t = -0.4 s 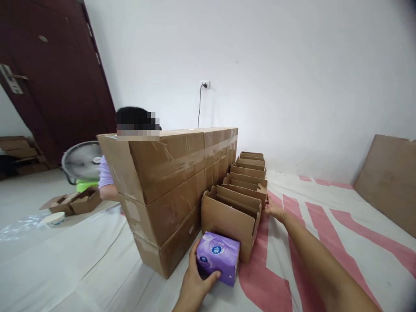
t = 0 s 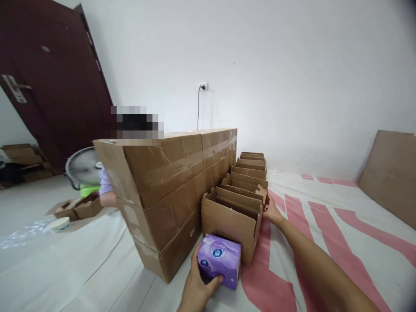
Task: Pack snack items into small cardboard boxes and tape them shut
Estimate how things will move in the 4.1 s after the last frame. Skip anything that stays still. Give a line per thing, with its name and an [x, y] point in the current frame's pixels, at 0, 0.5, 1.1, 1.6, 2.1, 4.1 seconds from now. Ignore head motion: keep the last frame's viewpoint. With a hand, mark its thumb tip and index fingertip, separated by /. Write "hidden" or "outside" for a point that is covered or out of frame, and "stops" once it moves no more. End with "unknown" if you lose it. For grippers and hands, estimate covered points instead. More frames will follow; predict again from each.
purple tissue pack: [220, 260] [219, 260] [220, 260] [221, 261] [210, 255] [208, 262]
small open cardboard box with torn flap: [245, 190] [244, 189] [243, 188] [243, 189] [243, 189] [262, 194]
left hand: [217, 272]/[200, 244] [217, 274]/[200, 245] [215, 268]/[204, 246] [200, 260]/[201, 263] [192, 257]/[189, 260] [190, 260]/[186, 259]

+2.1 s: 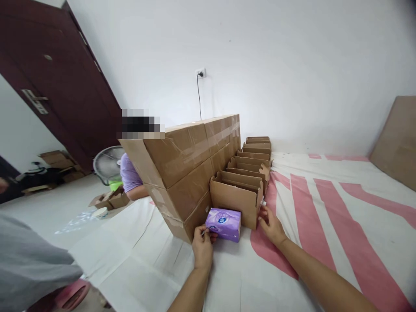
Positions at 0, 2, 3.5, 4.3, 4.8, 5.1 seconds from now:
small open cardboard box with torn flap: [249, 171] [267, 174] [245, 171] stops
left hand: [209, 226]/[207, 229] [208, 228]/[205, 228] [209, 227]/[206, 228] [208, 228]/[206, 229] [218, 229]/[212, 230] [219, 230]/[218, 233]
right hand: [259, 218]/[260, 205] [278, 185]/[284, 170] [254, 192]/[261, 172] [261, 178]/[261, 175] [260, 192]/[260, 187] [277, 236]/[275, 220]

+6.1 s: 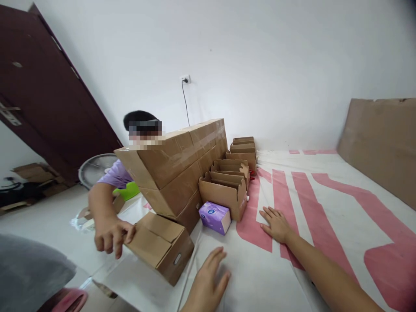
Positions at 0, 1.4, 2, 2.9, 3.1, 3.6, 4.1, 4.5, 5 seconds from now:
small taped cardboard box: [159, 246] [206, 258] [229, 267] [271, 271] [271, 273] [272, 278] [271, 277] [256, 277] [267, 279]
green utility knife: hidden hidden hidden hidden hidden [346, 301] [330, 252] [243, 251] [277, 265]
left hand: [226, 273]/[227, 256] [216, 268]/[220, 254] [207, 250]/[201, 236] [237, 250]/[245, 245] [237, 251]/[245, 247] [238, 253]/[246, 247] [237, 254]/[245, 244] [238, 257]/[244, 243] [238, 258]/[244, 243]

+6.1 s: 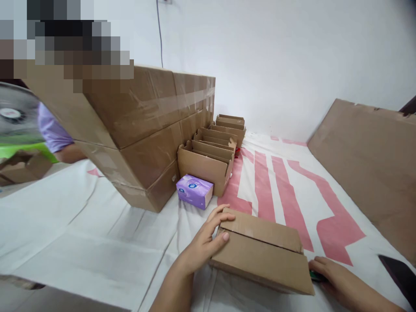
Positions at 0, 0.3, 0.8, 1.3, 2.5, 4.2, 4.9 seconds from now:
green utility knife: [317, 276] [330, 276] stops
left hand: [229, 234]/[234, 219] [230, 235]/[234, 221] [229, 237]/[234, 221] [228, 239]/[222, 213] [231, 243]/[229, 228] outside/[241, 264] [216, 290]/[234, 262]
right hand: [327, 283]/[307, 278] [313, 237]/[306, 233] [257, 246]/[250, 235] [278, 223]/[272, 226] [276, 206]/[277, 212] unknown

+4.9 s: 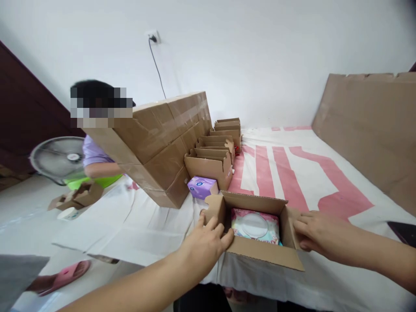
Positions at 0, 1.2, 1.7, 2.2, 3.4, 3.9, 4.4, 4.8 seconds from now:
small taped cardboard box: [254, 231] [258, 240] [257, 236] [257, 231] [240, 214] [240, 214] [243, 209] [237, 204]
teal and pink wet wipes pack: [255, 227] hidden [267, 233] [267, 236] [233, 149] [278, 151] [295, 247] [264, 238]
left hand: [218, 248]/[232, 231] [231, 270]/[229, 240] [221, 254]/[229, 243] [221, 249]/[229, 241] [230, 154]/[223, 142] [224, 177]/[216, 148] [218, 242]/[201, 224] [216, 231]/[207, 219]

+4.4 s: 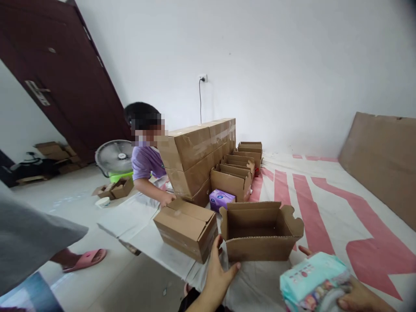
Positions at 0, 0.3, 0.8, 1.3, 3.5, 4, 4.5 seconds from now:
small taped cardboard box: [259, 232] [253, 225] [254, 214] [258, 203] [233, 185] stops
teal and pink wet wipes pack: [316, 284] [281, 265] [276, 252] [271, 235] [240, 210] [236, 210] [232, 206]
small taped cardboard box: [186, 229] [186, 229] [186, 229] [186, 229] [186, 229] [186, 229] [195, 232]
left hand: [233, 259]/[218, 236] [231, 248]/[222, 233] [235, 230]/[226, 218] [240, 218]/[230, 206] [246, 218]/[242, 210] [185, 215]/[180, 196] [184, 218]/[185, 217]
right hand: [334, 302]/[305, 276] [295, 273]/[280, 257] [285, 257]/[275, 238] [279, 238]/[272, 222] [241, 218]/[247, 206] [238, 218]/[246, 206] [237, 212]/[250, 202]

